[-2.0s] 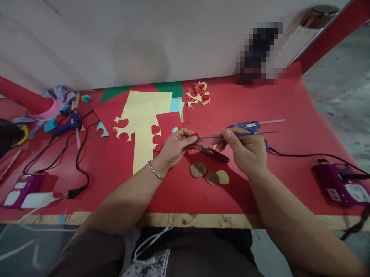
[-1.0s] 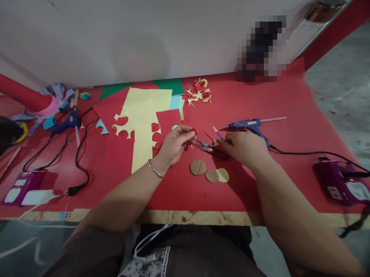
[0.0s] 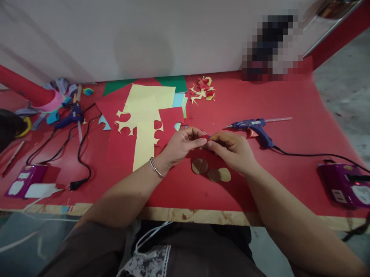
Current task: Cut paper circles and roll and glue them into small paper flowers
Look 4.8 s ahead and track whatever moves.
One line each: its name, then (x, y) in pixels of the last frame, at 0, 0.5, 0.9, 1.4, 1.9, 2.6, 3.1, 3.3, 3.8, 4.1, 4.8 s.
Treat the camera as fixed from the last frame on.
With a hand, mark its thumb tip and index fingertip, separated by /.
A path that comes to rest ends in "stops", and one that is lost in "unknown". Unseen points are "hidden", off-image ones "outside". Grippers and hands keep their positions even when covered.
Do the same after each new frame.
red paper circle: (206, 140) (205, 140) (205, 141) (205, 143) (199, 142) (194, 146) hidden hidden hidden hidden hidden
yellow paper circle: (225, 175) (225, 175) (225, 175) (225, 175) (225, 175) (211, 153) (201, 138) (202, 137) (203, 141) stops
left hand: (211, 141)/(203, 138) (212, 145)/(205, 137) (213, 149)/(208, 138) (211, 149)/(206, 142) (203, 147)/(203, 146) (222, 166)/(222, 164) (207, 138)/(199, 129) (208, 137)/(203, 136) (210, 143)/(208, 145) (208, 142)/(208, 145) (208, 144)/(204, 146)
right hand: (208, 142)/(211, 149) (209, 139)/(211, 148) (209, 140)/(211, 147) (208, 141)/(213, 148) (215, 134)/(220, 143) (214, 133)/(219, 142) (209, 142)/(205, 138) (210, 141)/(206, 142) (210, 140)/(210, 143) stops

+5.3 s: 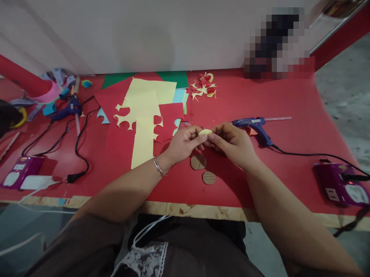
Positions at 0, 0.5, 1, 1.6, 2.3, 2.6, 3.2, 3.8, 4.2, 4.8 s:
left hand: (212, 136)/(206, 139) (211, 136)/(206, 139) (210, 134)/(206, 140) (205, 134)/(201, 132) (208, 136)/(207, 137) (213, 141)/(207, 137) (211, 141)/(206, 140) (211, 137)/(206, 136) stops

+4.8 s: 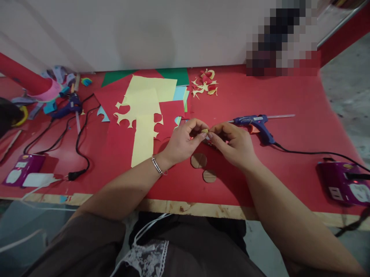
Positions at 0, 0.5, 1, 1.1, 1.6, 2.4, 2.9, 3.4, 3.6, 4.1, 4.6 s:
red paper circle: hidden (197, 136) (198, 137) (197, 138) (196, 138) (202, 132) (208, 130) (207, 130) stops
yellow paper circle: (205, 132) (214, 129) (209, 132) (209, 132) (208, 133) (208, 133) (208, 133) (206, 133) (204, 133) (205, 135) (207, 132)
left hand: (208, 135)/(206, 131) (195, 139)/(196, 136) (197, 140)/(199, 137) (196, 143)/(199, 138) (194, 144)/(195, 142) (198, 135)/(200, 135) (211, 134)/(202, 133) (208, 133)/(197, 129) (206, 132)/(194, 129) (208, 131)/(195, 129) (208, 136)/(198, 125)
right hand: (210, 135)/(211, 138) (217, 127)/(219, 132) (213, 129)/(217, 135) (213, 130)/(217, 136) (212, 131)/(215, 137) (213, 131)/(215, 136) (213, 132)/(214, 135) (211, 134)/(209, 136) (209, 134)/(208, 134) (207, 134)/(210, 137) (211, 133)/(213, 137)

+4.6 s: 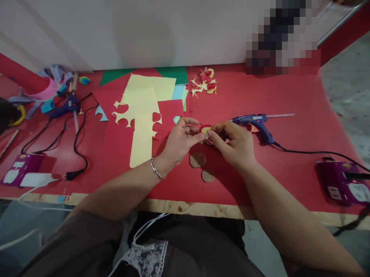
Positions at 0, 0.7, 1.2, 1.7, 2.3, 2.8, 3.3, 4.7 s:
red paper circle: (205, 128) (204, 130) (208, 133) (202, 121) (202, 120) (205, 125) stops
yellow paper circle: (206, 132) (202, 133) (208, 138) (201, 126) (200, 126) (204, 130) stops
blue hot glue gun: (254, 121) (254, 121) (254, 121) (245, 120) (248, 117) (244, 110) stops
left hand: (207, 135)/(196, 124) (203, 133)/(195, 125) (206, 136)/(211, 133) (200, 127)/(201, 120) (200, 127)/(201, 120) (201, 130)/(203, 123) (203, 131)/(205, 124) (204, 130)/(204, 123)
right hand: (210, 132)/(212, 136) (209, 130)/(211, 136) (212, 130)/(215, 137) (249, 118)/(255, 121) (248, 127)/(263, 121) (243, 123)/(257, 120) (242, 122)/(252, 123) (244, 121)/(258, 128)

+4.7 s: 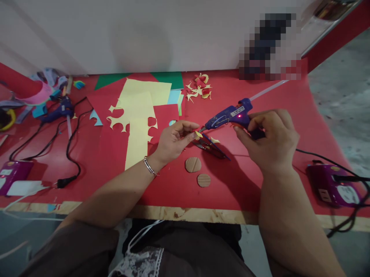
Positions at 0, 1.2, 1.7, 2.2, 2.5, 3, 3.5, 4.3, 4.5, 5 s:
red paper circle: (199, 129) (197, 128) (194, 126) (191, 124) (194, 128) (200, 136) stops
yellow paper circle: (198, 135) (196, 133) (194, 130) (191, 129) (194, 134) (200, 141) (200, 142) hidden hidden hidden
blue hot glue gun: (235, 116) (236, 116) (235, 115) (235, 121) (234, 126) stops
left hand: (199, 135)/(199, 129) (197, 133)/(196, 126) (195, 130)/(192, 116) (193, 127)/(189, 124) (196, 132)/(190, 129) (200, 141)/(197, 138) (199, 141)/(199, 139) (202, 141)/(202, 135) (205, 142)/(202, 137) (202, 140)/(200, 138)
right hand: (237, 126)/(250, 133) (237, 127)/(251, 135) (237, 127)/(252, 133) (236, 130)/(249, 133) (232, 129)/(246, 133) (204, 143)/(201, 139) (201, 143)/(201, 143) (206, 139)/(206, 141) stops

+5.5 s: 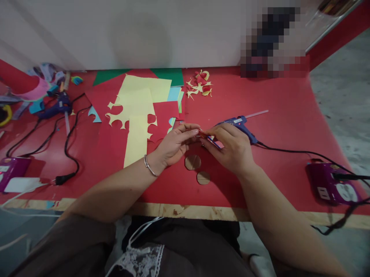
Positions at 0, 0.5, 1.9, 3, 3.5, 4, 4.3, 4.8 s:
red paper circle: (201, 134) (201, 133) (202, 136) (199, 135) (198, 141) (196, 143) stops
blue hot glue gun: (238, 124) (238, 124) (238, 124) (238, 124) (234, 124) (225, 121) stops
left hand: (199, 131)/(197, 128) (201, 132)/(196, 120) (204, 135)/(196, 120) (197, 135)/(196, 132) (194, 138)/(195, 136) (192, 140)/(193, 138) stops
right hand: (202, 138)/(203, 137) (202, 137)/(203, 136) (205, 135)/(204, 138) (220, 128)/(221, 132) (233, 134)/(244, 124) (227, 131)/(238, 123) (226, 131)/(235, 123) (225, 132)/(235, 124)

